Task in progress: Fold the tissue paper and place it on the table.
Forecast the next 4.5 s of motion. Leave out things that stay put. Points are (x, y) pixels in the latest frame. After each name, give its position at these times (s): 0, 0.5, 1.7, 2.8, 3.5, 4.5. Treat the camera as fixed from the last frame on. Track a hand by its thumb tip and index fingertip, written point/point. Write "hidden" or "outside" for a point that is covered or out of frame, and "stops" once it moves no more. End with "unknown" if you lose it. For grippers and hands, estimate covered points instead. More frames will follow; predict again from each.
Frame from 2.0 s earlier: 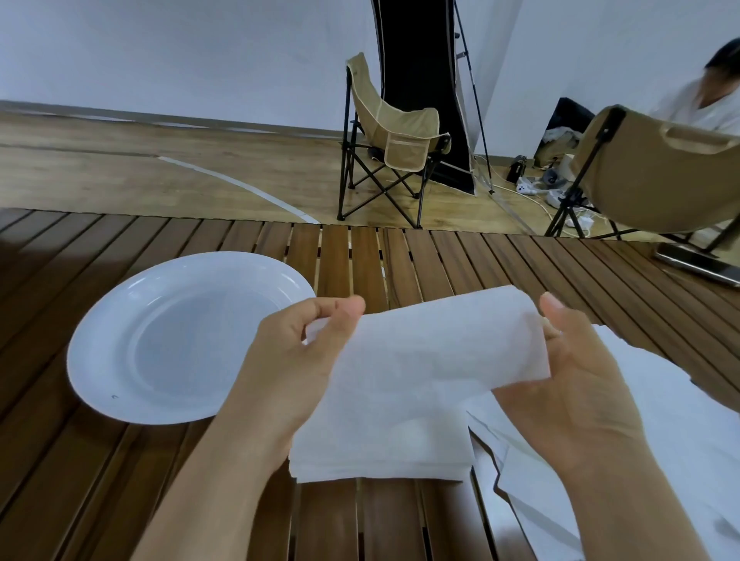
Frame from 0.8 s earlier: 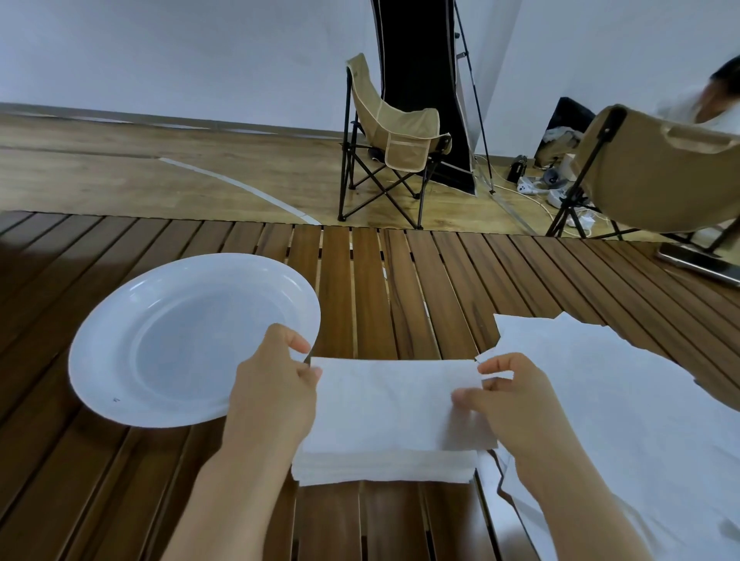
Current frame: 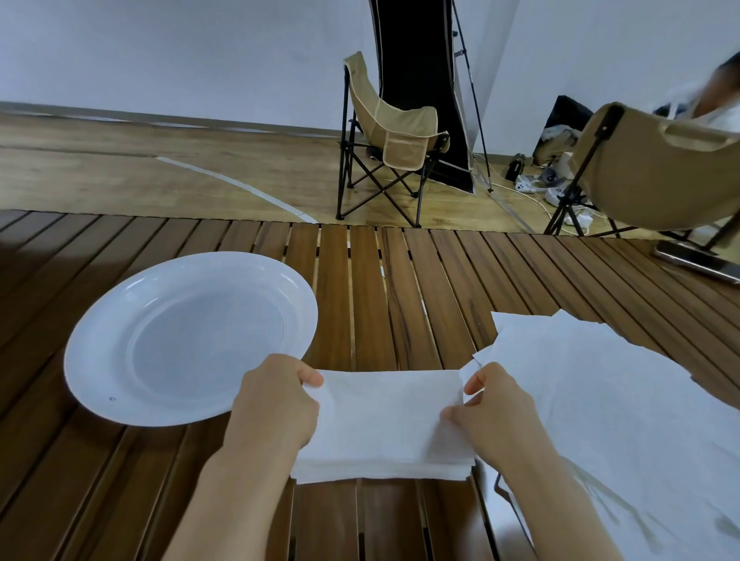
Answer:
white tissue paper: hidden hidden hidden (444, 369) (398, 339) (388, 412)
left hand: (301, 396)/(316, 366) (334, 384)/(321, 363) (352, 378)/(344, 353) (403, 346)/(387, 287) (347, 315)/(339, 320) (312, 379)/(331, 353)
right hand: (451, 402)/(468, 386) (462, 402)/(462, 421) (512, 443)/(503, 427) (495, 331)/(494, 288) (472, 334)/(474, 335) (463, 389)/(447, 376)

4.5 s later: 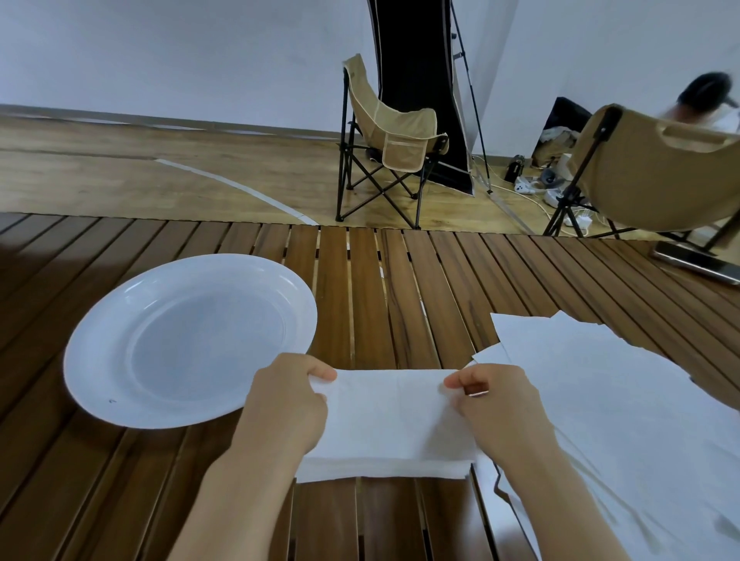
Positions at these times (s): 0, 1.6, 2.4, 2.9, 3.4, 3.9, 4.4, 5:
white tissue paper: (387, 414) (382, 433) (382, 433) (382, 433) (382, 433) (382, 433) (382, 433) hidden
white tissue paper: hidden (551, 368) (497, 316) (496, 375) (425, 341) (415, 363) (408, 370) (390, 396)
left hand: (312, 381)/(331, 355) (348, 376)/(346, 348) (384, 398)/(338, 310) (432, 364)/(403, 343) (368, 335)/(370, 289) (354, 319)/(350, 264) (329, 332)/(339, 324) (317, 369)/(333, 353)
right hand: (463, 391)/(446, 378) (515, 420)/(516, 413) (544, 305)/(563, 279) unknown

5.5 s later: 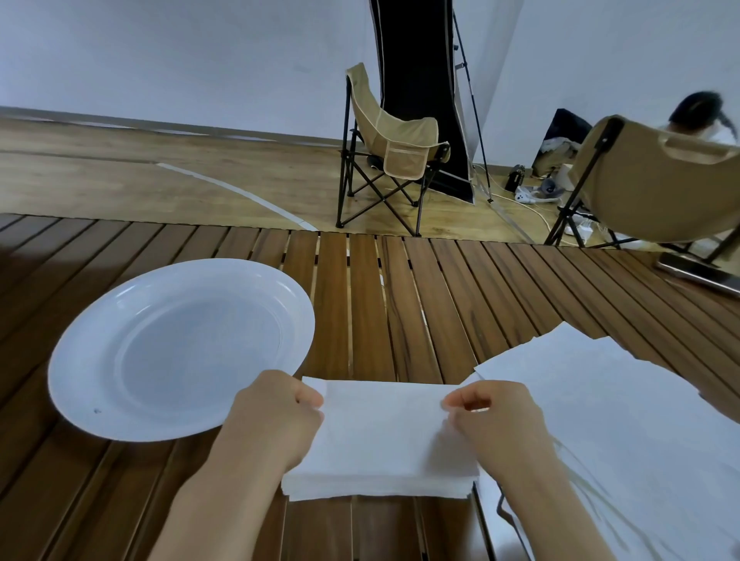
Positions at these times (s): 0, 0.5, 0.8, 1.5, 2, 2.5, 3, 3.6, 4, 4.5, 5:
white tissue paper: hidden hidden (558, 391) (443, 314) (399, 374) (383, 356) (379, 406) (382, 435) (387, 437) (382, 447) (382, 447)
left hand: (310, 394)/(323, 384) (315, 388)/(318, 407) (310, 389)/(304, 418) (362, 332)/(335, 309) (363, 320)/(356, 258) (349, 323)/(345, 319) (314, 334)/(302, 326) (303, 394)/(321, 372) (321, 392)/(329, 380) (333, 381)/(341, 360) (334, 391)/(337, 366)
right hand: (462, 404)/(443, 397) (514, 425)/(499, 426) (519, 433)/(506, 413) (507, 317)/(517, 298) (481, 344)/(487, 311) (479, 343)/(478, 338) (460, 365)/(483, 359) (464, 398)/(451, 397) (479, 422)/(460, 419) (531, 450)/(516, 457) (534, 373)/(521, 364)

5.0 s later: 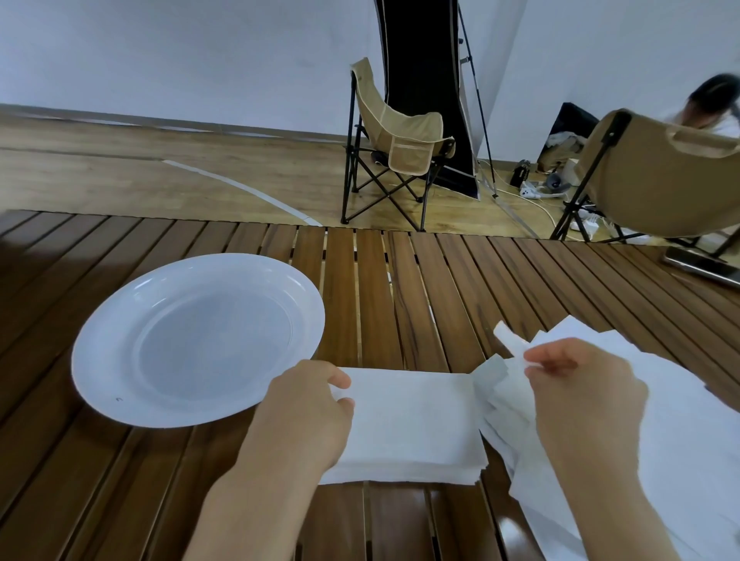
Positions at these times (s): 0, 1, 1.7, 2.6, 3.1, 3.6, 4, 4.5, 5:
white tissue paper: (538, 364) (406, 362) (413, 380) (394, 418) (400, 419) (407, 427) stops
white tissue paper: hidden hidden hidden hidden hidden hidden (540, 376) (461, 319) (431, 351)
left hand: (347, 380)/(348, 357) (365, 320)/(365, 297) (336, 316)/(327, 317) (324, 389)/(331, 372) (344, 384)/(343, 371) (357, 380)/(359, 359) (354, 378)/(354, 357) (401, 394)/(334, 275) (389, 329)/(363, 233)
right hand: (541, 364)/(528, 354) (473, 356)/(473, 324) (483, 342)/(489, 344) (470, 400)/(453, 395) (479, 410)/(462, 397) (530, 442)/(526, 427) (551, 366)/(537, 345) (530, 300)/(539, 263) (507, 322)/(502, 303)

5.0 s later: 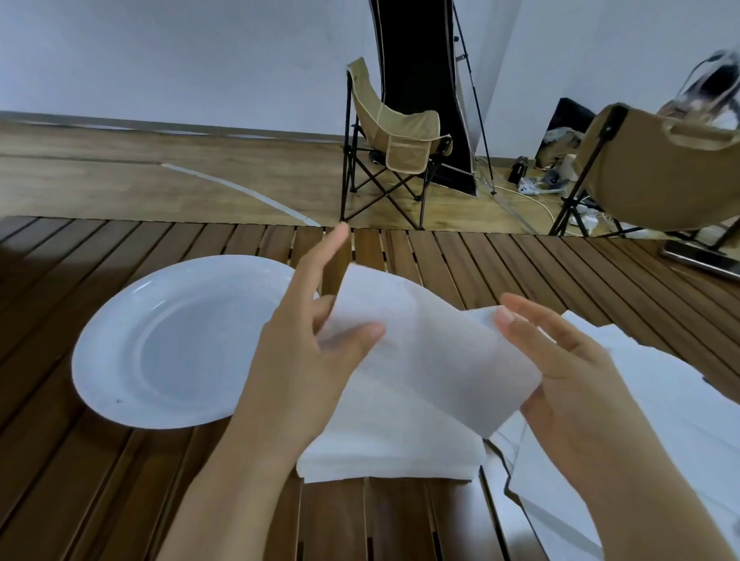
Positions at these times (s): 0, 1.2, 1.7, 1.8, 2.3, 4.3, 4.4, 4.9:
white tissue paper: (428, 347) (394, 395) (392, 409) (394, 412) (391, 431) stops
white tissue paper: hidden hidden hidden hidden (566, 392) hidden hidden (414, 360)
left hand: (384, 326)/(356, 231) (329, 352)/(310, 336) (316, 379)/(306, 339) (316, 373)/(318, 354) (325, 367)/(326, 356) unknown
right hand: (501, 316)/(497, 298) (458, 381)/(478, 360) (479, 381)/(471, 376) (495, 389)/(494, 381) (527, 421)/(532, 423) unknown

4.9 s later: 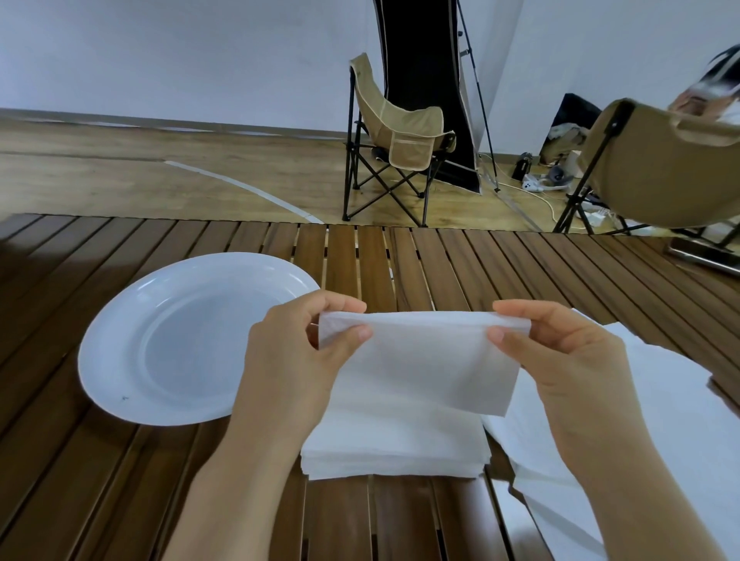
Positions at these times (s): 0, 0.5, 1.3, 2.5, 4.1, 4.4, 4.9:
white tissue paper: (419, 359) (411, 361) (406, 396) (403, 419) stops
white tissue paper: hidden hidden (492, 350) (513, 332) (510, 298) (449, 327) (418, 330)
left hand: (370, 319)/(365, 302) (363, 309)/(357, 320) (327, 345)/(348, 335) (309, 388)/(337, 347) (392, 308)/(387, 305) (362, 304)/(369, 285) (356, 297)/(359, 270)
right hand: (492, 335)/(496, 309) (488, 334)/(484, 331) (471, 360)/(480, 364) (556, 341)/(549, 361) (498, 308)/(505, 260) (482, 351)/(465, 307) (501, 325)/(490, 321)

